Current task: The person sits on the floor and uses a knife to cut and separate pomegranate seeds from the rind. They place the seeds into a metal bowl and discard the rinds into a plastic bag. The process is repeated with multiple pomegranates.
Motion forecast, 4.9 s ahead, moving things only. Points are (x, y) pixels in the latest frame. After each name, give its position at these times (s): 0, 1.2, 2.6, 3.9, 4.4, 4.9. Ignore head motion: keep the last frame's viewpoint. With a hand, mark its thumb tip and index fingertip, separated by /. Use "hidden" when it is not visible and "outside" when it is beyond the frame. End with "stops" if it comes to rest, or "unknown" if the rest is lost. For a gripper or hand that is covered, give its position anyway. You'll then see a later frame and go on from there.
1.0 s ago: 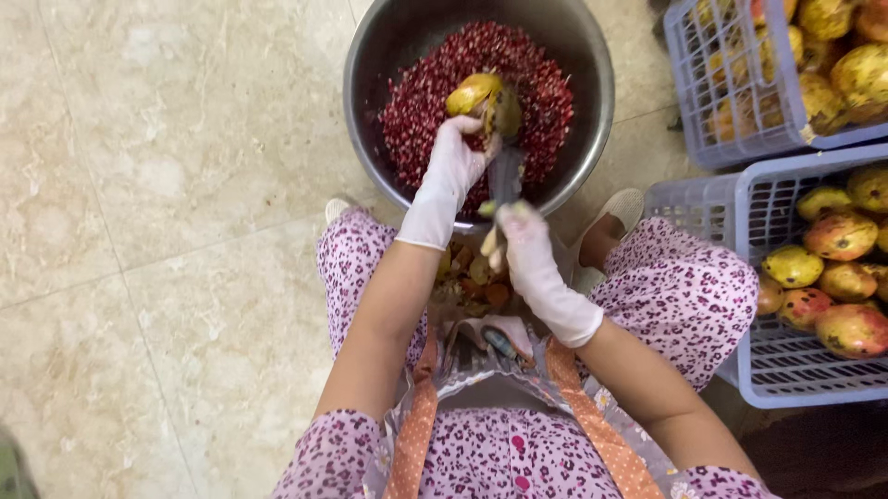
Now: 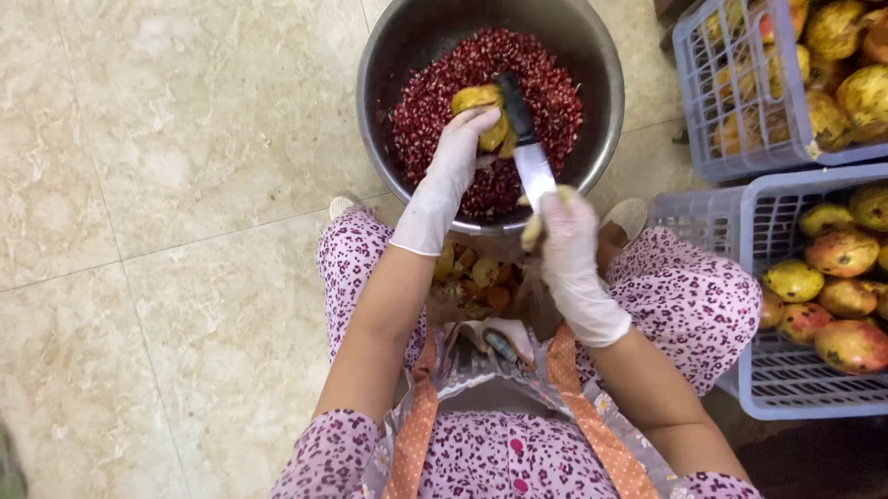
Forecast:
yellow pomegranate half: (483, 114) (478, 99) (493, 94) (481, 104) (482, 105) (473, 103)
black-handled knife: (527, 147) (567, 139) (546, 131) (516, 148) (549, 150) (510, 141)
left hand: (494, 105)/(499, 98) (465, 105)/(477, 102) (484, 107)/(494, 105) (486, 128)/(487, 99) (467, 107)/(485, 102) (468, 104)/(483, 97)
right hand: (546, 184)/(528, 189) (523, 199)/(503, 208) (523, 196)/(502, 206) (519, 193)/(504, 211) (508, 208)/(493, 223) (507, 208)/(494, 221)

